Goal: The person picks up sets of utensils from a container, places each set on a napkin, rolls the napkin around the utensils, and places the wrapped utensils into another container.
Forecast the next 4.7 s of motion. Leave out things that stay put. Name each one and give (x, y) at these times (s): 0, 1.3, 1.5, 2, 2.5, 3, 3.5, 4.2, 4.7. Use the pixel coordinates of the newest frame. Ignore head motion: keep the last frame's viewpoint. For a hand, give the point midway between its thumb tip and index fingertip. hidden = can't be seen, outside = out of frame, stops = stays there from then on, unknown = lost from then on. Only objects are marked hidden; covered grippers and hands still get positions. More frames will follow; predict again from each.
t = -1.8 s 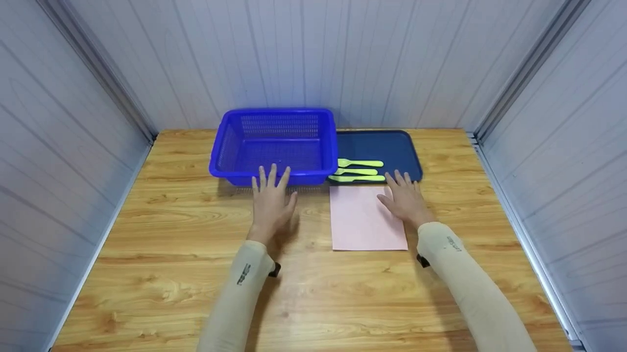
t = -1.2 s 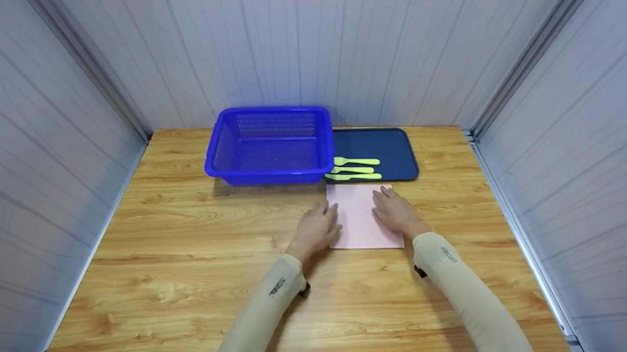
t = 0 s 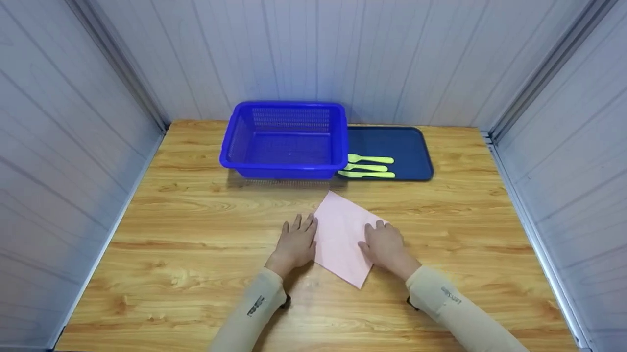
pink paper napkin: (345, 236) (328, 247) stops
yellow plastic knife: (366, 174) (366, 174) (366, 174) (366, 174) (366, 174) (366, 174) (366, 172) (374, 176) (370, 192)
left hand: (314, 227) (305, 236) (305, 235) (325, 208) (358, 180) (363, 181) (363, 180) (352, 174) (344, 187)
right hand: (360, 234) (345, 249) (347, 243) (372, 187) (382, 171) (380, 175) (380, 172) (391, 174) (389, 187)

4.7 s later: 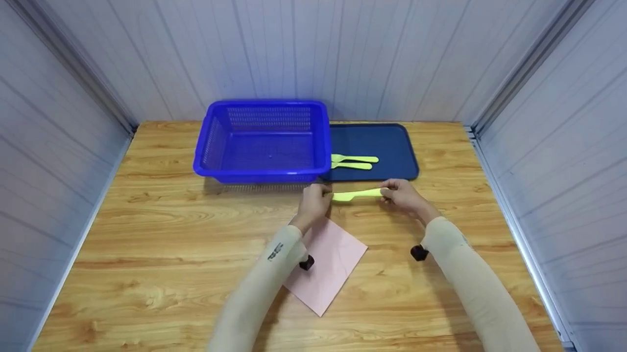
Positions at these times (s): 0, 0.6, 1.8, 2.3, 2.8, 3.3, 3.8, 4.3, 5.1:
yellow plastic knife: (356, 195) (323, 212) (306, 215) (309, 214) (310, 212) (306, 215) (302, 217) (299, 215) (296, 214)
left hand: (328, 190) (295, 193) (295, 187) (290, 197) (276, 236) (281, 247) (282, 254) stops
right hand: (375, 188) (339, 221) (309, 233) (319, 221) (317, 220) (309, 226) (303, 230) (298, 226) (296, 224)

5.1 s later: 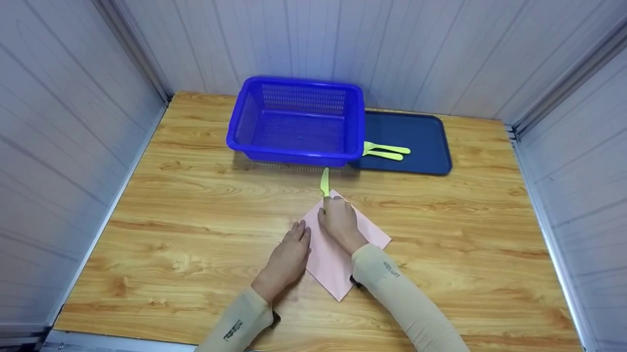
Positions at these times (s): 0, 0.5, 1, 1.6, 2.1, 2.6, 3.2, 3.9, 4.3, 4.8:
right hand: (321, 207) (318, 213) (317, 217) (318, 218) (328, 210) (369, 186) (398, 159) (396, 157) (392, 157) (391, 158)

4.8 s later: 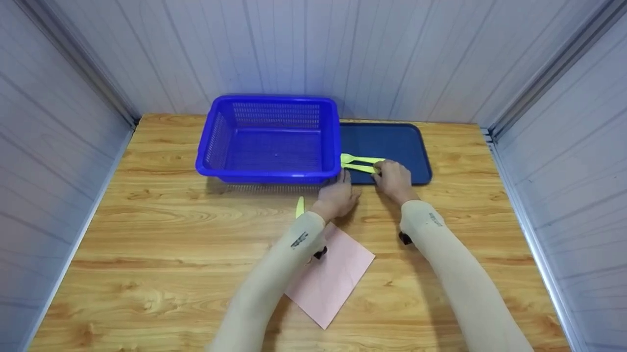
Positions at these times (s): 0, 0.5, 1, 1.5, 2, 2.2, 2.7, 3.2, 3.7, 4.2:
yellow plastic fork: (357, 167) (351, 167) (351, 167) (352, 167) (354, 168) (355, 169) (361, 177) (366, 184) (362, 194) (335, 221)
left hand: (349, 181) (289, 248) (278, 263) (277, 266) unknown
right hand: (370, 170) (361, 169) (361, 168) (361, 169) (362, 170) (364, 172) (368, 184) (369, 194) (361, 204) (332, 232)

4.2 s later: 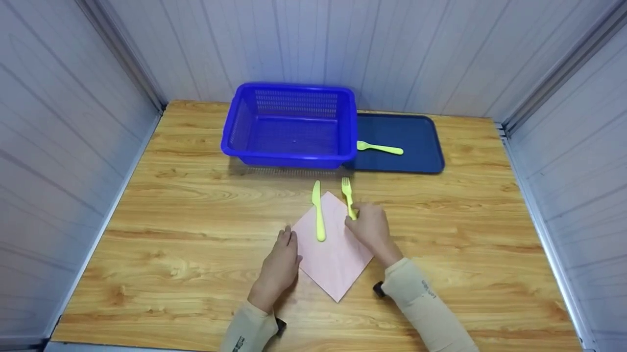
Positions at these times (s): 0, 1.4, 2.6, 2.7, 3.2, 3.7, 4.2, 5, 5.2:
yellow plastic fork: (350, 201) (330, 209) stops
right hand: (347, 213) (326, 221) (369, 178) (375, 173) (390, 153) (390, 148) (386, 151) stops

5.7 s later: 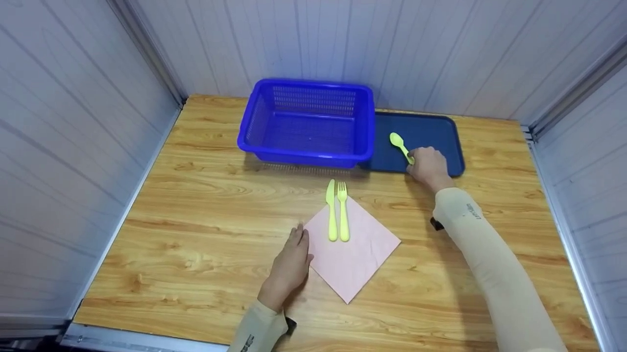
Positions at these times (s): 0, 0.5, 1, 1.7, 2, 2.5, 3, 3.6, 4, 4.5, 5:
yellow plastic spoon: (405, 151) (406, 164) (393, 183) (360, 208) (356, 211) stops
right hand: (406, 159) (404, 174) (391, 196) (357, 222) (352, 224) (351, 225) (352, 224) (355, 230) (345, 285) (347, 287) (347, 281)

